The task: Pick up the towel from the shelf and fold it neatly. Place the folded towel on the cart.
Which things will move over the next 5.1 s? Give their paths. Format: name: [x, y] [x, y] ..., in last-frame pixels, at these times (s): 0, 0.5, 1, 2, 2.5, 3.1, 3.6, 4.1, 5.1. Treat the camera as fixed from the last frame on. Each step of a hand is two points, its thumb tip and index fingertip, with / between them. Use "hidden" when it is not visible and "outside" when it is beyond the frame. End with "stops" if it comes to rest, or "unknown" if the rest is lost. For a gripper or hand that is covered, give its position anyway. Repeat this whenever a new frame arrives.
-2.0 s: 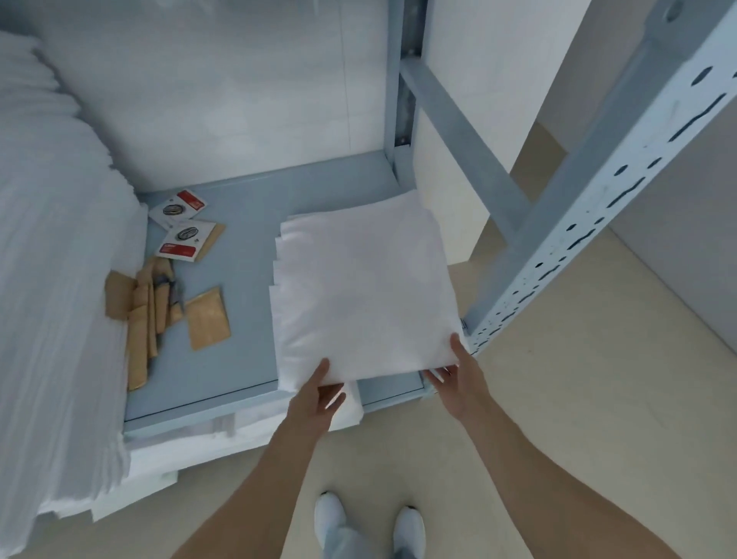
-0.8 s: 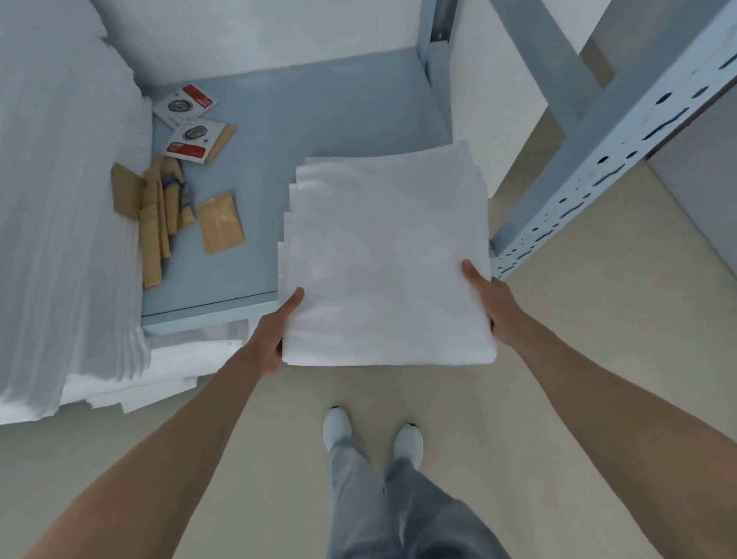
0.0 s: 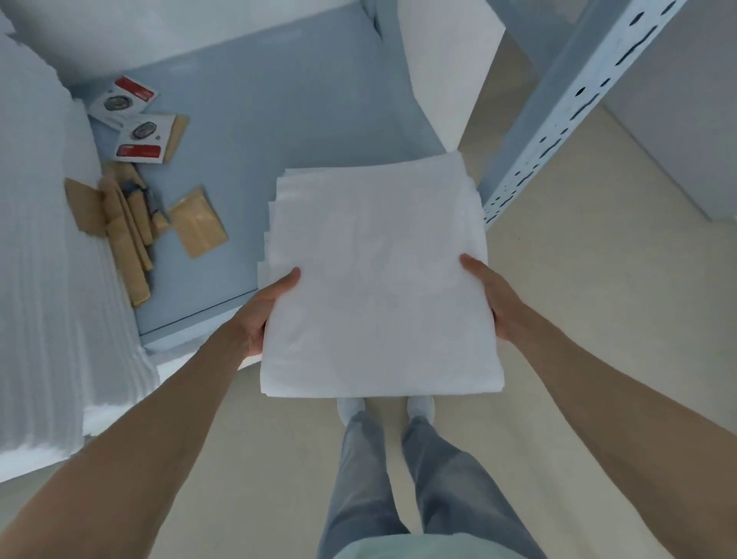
folded white towel: [379, 280] [423, 338] outside outside outside outside outside outside outside
left hand: [307, 276]/[320, 290] [355, 311]/[357, 311] [706, 532]/[641, 452] outside outside outside outside outside outside
right hand: [458, 259]/[444, 272] [507, 326]/[494, 317] outside outside outside outside outside outside outside

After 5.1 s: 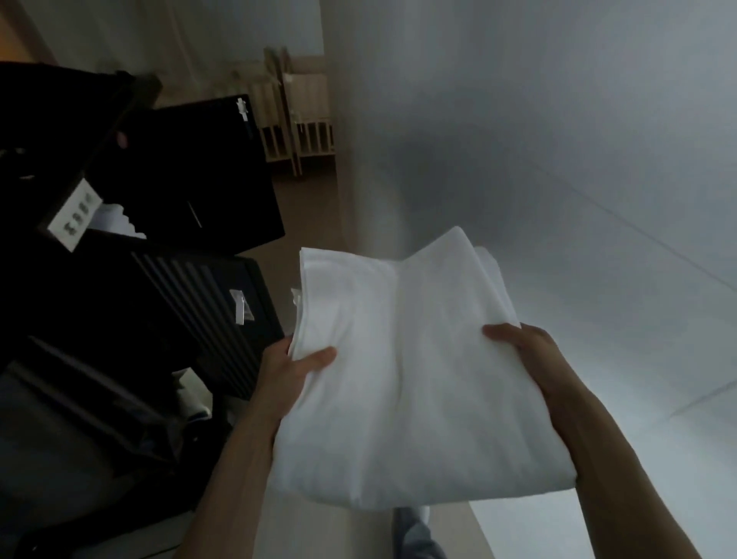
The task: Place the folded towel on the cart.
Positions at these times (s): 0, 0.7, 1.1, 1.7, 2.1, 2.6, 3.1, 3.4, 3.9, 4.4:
folded white towel: [411, 375] [350, 217] [293, 197] [247, 211] [249, 243] [234, 280] [191, 294] [195, 314] [198, 312] [186, 310]
left hand: [333, 354]/[329, 343] [312, 213]/[307, 211] [268, 201]/[254, 205] [233, 234]/[227, 237] [239, 261]/[237, 272] [226, 305]/[222, 308] [172, 321]/[164, 330] [178, 346]/[172, 353] [188, 342]/[183, 353] [167, 342]/[155, 354]
right hand: [483, 331]/[480, 334] [376, 187]/[376, 197] [310, 176]/[310, 182] [248, 204]/[247, 211] [246, 235]/[244, 243] [233, 268]/[227, 275] [181, 280]/[181, 286] [183, 299]/[183, 304] [190, 302]/[190, 307] [176, 297]/[174, 301]

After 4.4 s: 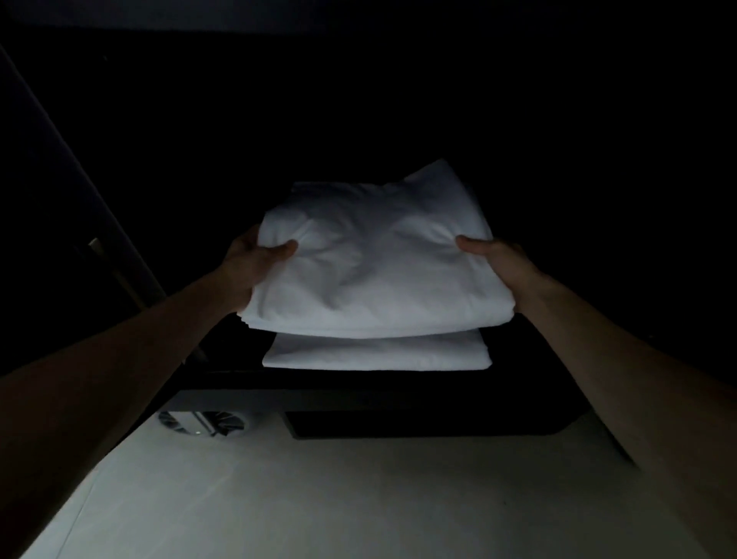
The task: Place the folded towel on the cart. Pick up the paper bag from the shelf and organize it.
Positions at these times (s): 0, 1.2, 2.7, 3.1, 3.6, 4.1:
folded white towel: [375, 256] [379, 292] hidden hidden hidden hidden
left hand: [296, 241]/[281, 231] [346, 269]/[340, 243] unknown
right hand: [453, 238]/[458, 248] [400, 267]/[407, 241] unknown

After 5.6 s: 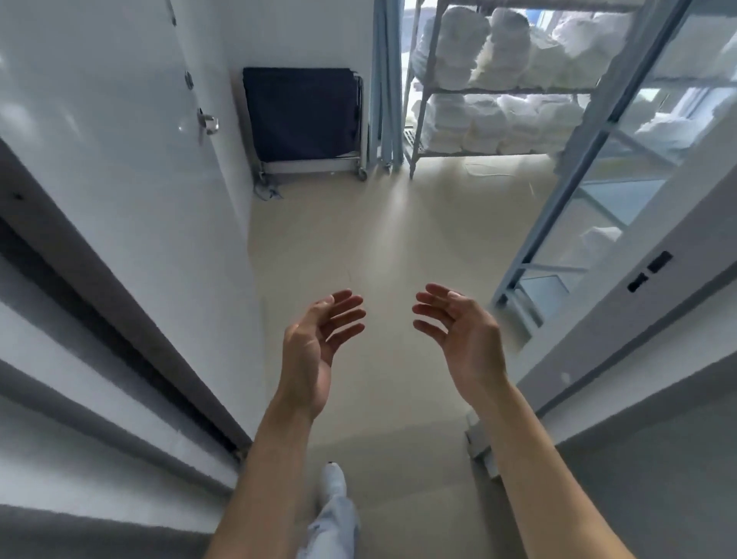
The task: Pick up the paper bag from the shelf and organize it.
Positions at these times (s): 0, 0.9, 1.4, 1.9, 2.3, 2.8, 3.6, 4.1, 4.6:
left hand: [326, 303]/[349, 296] [374, 110]/[384, 109] [405, 73]/[410, 77] [463, 41]/[470, 39] [523, 40]/[528, 41] [589, 47]/[595, 47] [679, 73]/[679, 75] [718, 95]/[717, 96] [722, 139]/[720, 143]
right hand: [448, 300]/[423, 290] [428, 117]/[419, 117] [444, 88]/[437, 89] [497, 52]/[491, 52] [548, 59]/[543, 56] [607, 59]/[604, 60] [669, 91]/[671, 90] [705, 105]/[706, 108] [722, 133]/[720, 133]

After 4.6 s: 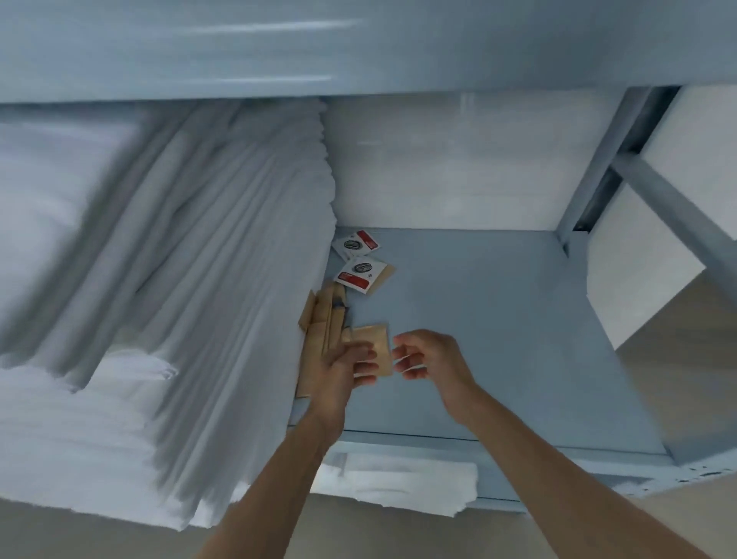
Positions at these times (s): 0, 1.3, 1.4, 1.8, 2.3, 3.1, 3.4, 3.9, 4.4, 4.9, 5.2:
brown STAY Dry paper bag: [374, 346] [431, 348] [431, 349] [431, 349] [440, 351] [447, 378] [451, 395] stops
bunch of long brown paper packets: [318, 343] [322, 338] [322, 342] [365, 349] [397, 358] [381, 359] stops
pair of square brown paper packets: hidden [369, 335] [369, 335] [369, 335] [369, 335] [369, 335] [369, 335] [369, 335] [363, 331] [432, 335] [450, 351]
left hand: [365, 356]/[375, 354] [345, 351]/[327, 324] [351, 349]/[334, 327] [384, 374]/[381, 350] [404, 385]/[410, 367] [410, 383]/[425, 374] [428, 391]/[443, 392] [427, 385]/[439, 387] [374, 378]/[387, 378] [385, 367]/[390, 364] [417, 362]/[401, 341]
right hand: [397, 342]/[392, 349] [426, 368]/[433, 361] [429, 367]/[435, 360] [428, 366]/[434, 358] [436, 361]/[455, 334] [461, 376]/[448, 373] [473, 383]/[453, 376] [461, 375]/[445, 367] [358, 342]/[377, 305] [441, 335]/[438, 338] [467, 351]/[457, 352]

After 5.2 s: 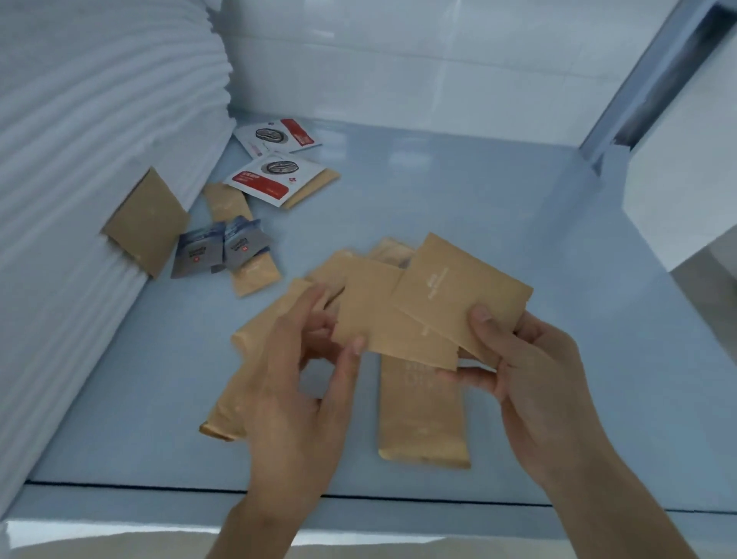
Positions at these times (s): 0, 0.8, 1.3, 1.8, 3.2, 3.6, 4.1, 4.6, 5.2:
bunch of long brown paper packets: [271, 340] [271, 340] [271, 340] [271, 340] [271, 340] [271, 340] [271, 340] [271, 340] [304, 313]
pair of square brown paper packets: [438, 305] [625, 388] [576, 407] [565, 416] [584, 446] stops
single square brown paper packet: [146, 222] [146, 222] [146, 222] [146, 222] [165, 201] [344, 288] [578, 380] [562, 405] [569, 400]
left hand: [361, 328]/[323, 275] [604, 437]/[628, 426] [565, 462]/[546, 392] [556, 474]/[548, 435] [140, 322]/[137, 303] [287, 308]/[312, 289] [540, 358]/[574, 358] [535, 384]/[526, 345] [311, 346]/[256, 298]
right hand: [475, 306]/[453, 308] [643, 379]/[626, 365] [562, 367]/[533, 338] [538, 364]/[517, 343] [176, 229]/[162, 211] [363, 292]/[352, 300] [606, 380]/[628, 337] [585, 411]/[591, 370] [388, 295]/[406, 258]

